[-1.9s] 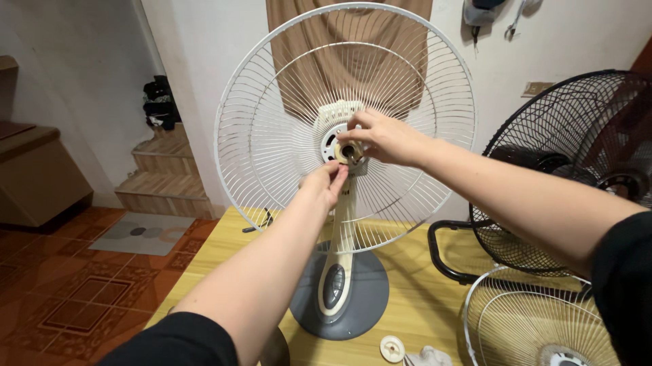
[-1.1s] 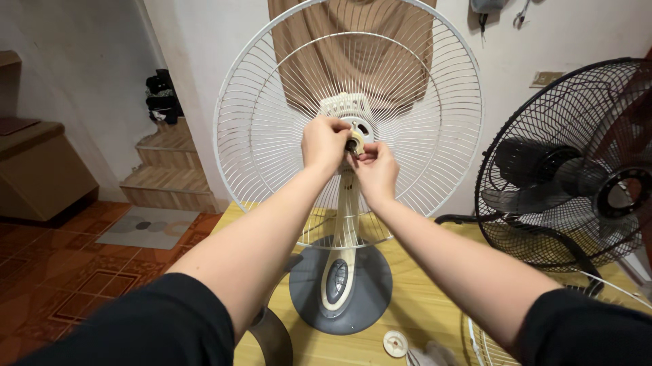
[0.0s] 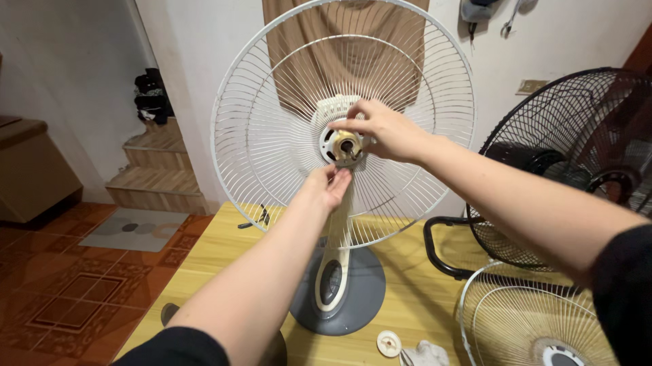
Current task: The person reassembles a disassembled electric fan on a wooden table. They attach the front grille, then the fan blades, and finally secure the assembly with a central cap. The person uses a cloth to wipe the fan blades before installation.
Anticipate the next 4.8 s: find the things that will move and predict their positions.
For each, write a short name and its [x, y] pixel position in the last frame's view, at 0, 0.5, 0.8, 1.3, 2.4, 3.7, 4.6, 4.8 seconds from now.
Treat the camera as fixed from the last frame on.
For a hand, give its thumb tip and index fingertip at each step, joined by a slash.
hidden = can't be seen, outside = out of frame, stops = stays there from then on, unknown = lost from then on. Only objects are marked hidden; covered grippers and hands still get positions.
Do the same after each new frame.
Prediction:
left hand: [331, 167]/[336, 170] [331, 147]/[330, 147] [335, 139]/[332, 137] [326, 140]/[332, 132] [341, 135]/[342, 131] [333, 141]/[332, 138] [332, 137]/[332, 132] [322, 166]/[322, 168]
right hand: [362, 151]/[332, 126] [358, 160]/[351, 133] [337, 162]/[359, 150] [332, 157]/[359, 152] [357, 158]/[361, 154] [366, 154]/[363, 147] [365, 158]/[367, 149] [360, 147]/[348, 130]

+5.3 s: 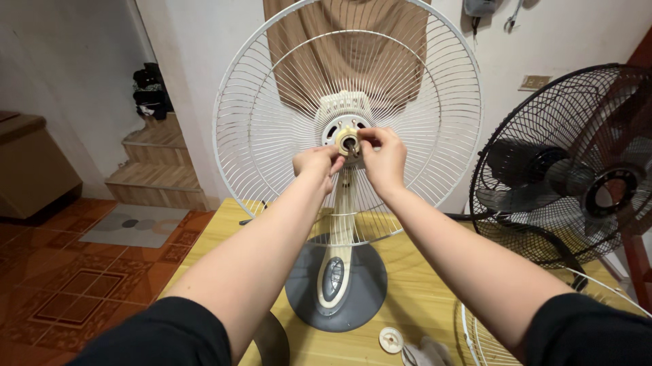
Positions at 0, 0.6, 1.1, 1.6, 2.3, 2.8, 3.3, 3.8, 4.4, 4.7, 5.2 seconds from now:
translucent gray three-blade fan propeller: [268, 333] [268, 333] [268, 333] [268, 333] [268, 333] [268, 333] [268, 333] [268, 333] [223, 283] [224, 281] [215, 285]
left hand: [338, 148]/[336, 148] [335, 132]/[341, 128] [321, 145]/[313, 135] [334, 141]/[332, 136] [338, 131]/[341, 130] [332, 133]/[335, 124] [317, 226]/[315, 221] [270, 311]/[267, 307] [250, 317]/[250, 329] [253, 315]/[254, 322] [247, 322]/[249, 325]
right hand: [364, 140]/[361, 132] [358, 155]/[361, 150] [376, 146]/[374, 128] [362, 143]/[361, 132] [360, 148]/[360, 144] [363, 152]/[363, 141] [367, 210]/[367, 203] [324, 288]/[323, 285] [295, 332]/[298, 324] [297, 335]/[294, 330] [297, 333]/[291, 328]

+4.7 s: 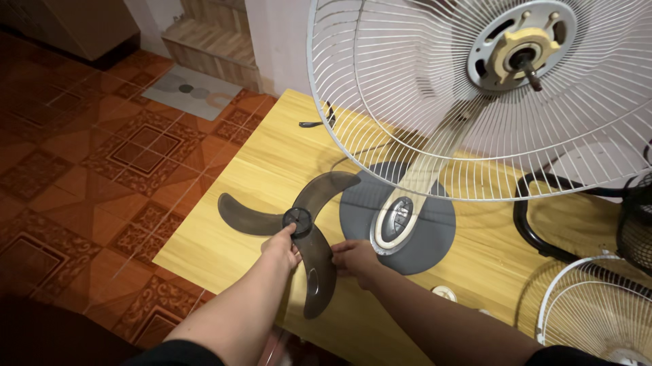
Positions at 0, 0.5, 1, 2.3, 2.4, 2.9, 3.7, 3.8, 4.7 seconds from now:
translucent gray three-blade fan propeller: [296, 222] [302, 257] outside outside outside outside outside outside outside
left hand: [294, 224]/[294, 231] [288, 231]/[290, 234] [278, 280]/[278, 280] [458, 194]/[446, 172] [482, 174]/[469, 152] [545, 170]/[528, 141] [473, 181]/[475, 152] [457, 161]/[459, 133] [454, 136]/[440, 117]
right hand: [335, 258]/[333, 251] [338, 259]/[333, 252] [344, 281]/[335, 274] [499, 228]/[499, 211] [528, 216]/[529, 193] [599, 190]/[608, 155] [492, 231]/[480, 223] [546, 213]/[531, 209] outside

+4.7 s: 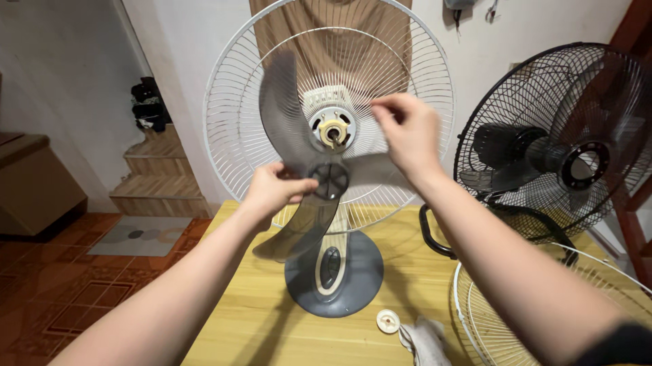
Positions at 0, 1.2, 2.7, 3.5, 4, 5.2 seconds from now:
translucent gray three-blade fan propeller: [328, 180] [344, 145] stops
left hand: [314, 184]/[306, 177] [334, 159]/[325, 148] [334, 161]/[339, 155] [334, 155]/[336, 150] [335, 159]/[333, 159] [330, 149]/[338, 128]
right hand: [375, 110]/[374, 105] [361, 155]/[364, 143] [360, 159]/[363, 145] [359, 158]/[363, 147] [357, 155]/[360, 142] [355, 150]/[357, 134]

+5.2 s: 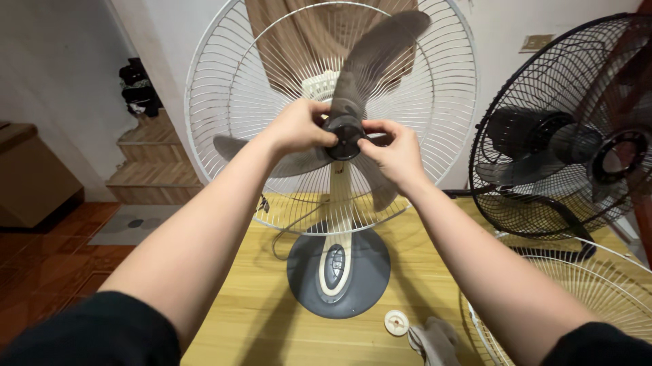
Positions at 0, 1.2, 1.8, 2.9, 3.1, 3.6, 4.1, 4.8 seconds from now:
left hand: [333, 143]/[342, 118] [330, 143]/[327, 125] [338, 141]/[326, 118] [336, 140]/[337, 119] [337, 141]/[334, 119] [336, 142]/[328, 123] [337, 140]/[324, 126] [328, 160]/[294, 124]
right hand: [361, 143]/[362, 125] [360, 131]/[356, 113] [350, 134]/[353, 108] [354, 144]/[359, 129] [355, 145]/[360, 131] [355, 136]/[355, 114] [353, 134]/[350, 112] [392, 176]/[396, 148]

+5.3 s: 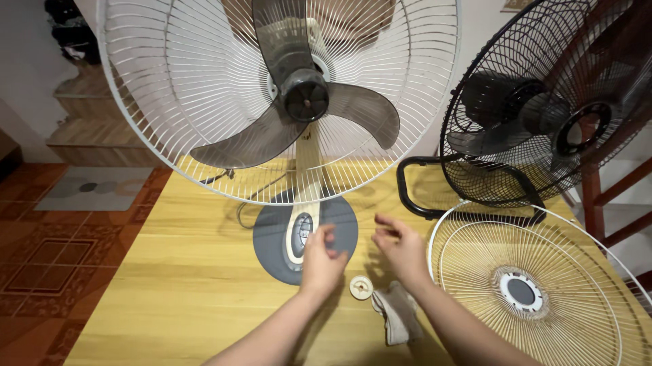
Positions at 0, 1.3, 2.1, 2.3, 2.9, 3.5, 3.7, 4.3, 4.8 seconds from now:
round cream blade cap: [361, 288] [357, 272] [329, 176] [321, 144] [323, 106] [304, 101] [315, 108] [312, 97] [309, 98]
left hand: [343, 256]/[331, 229] [362, 281]/[350, 263] [347, 191]/[319, 163] [339, 159]/[312, 128] [332, 132]/[318, 83] [291, 116]/[289, 103] [280, 109]/[280, 98] [290, 97]/[284, 83] [305, 111]/[299, 90]
right hand: [375, 237]/[379, 216] [365, 281]/[364, 266] [351, 177]/[343, 162] [344, 146]/[341, 130] [337, 111]/[330, 97] [324, 122]/[316, 83] [332, 129]/[328, 96] [322, 117]/[322, 86] [322, 118]/[318, 87]

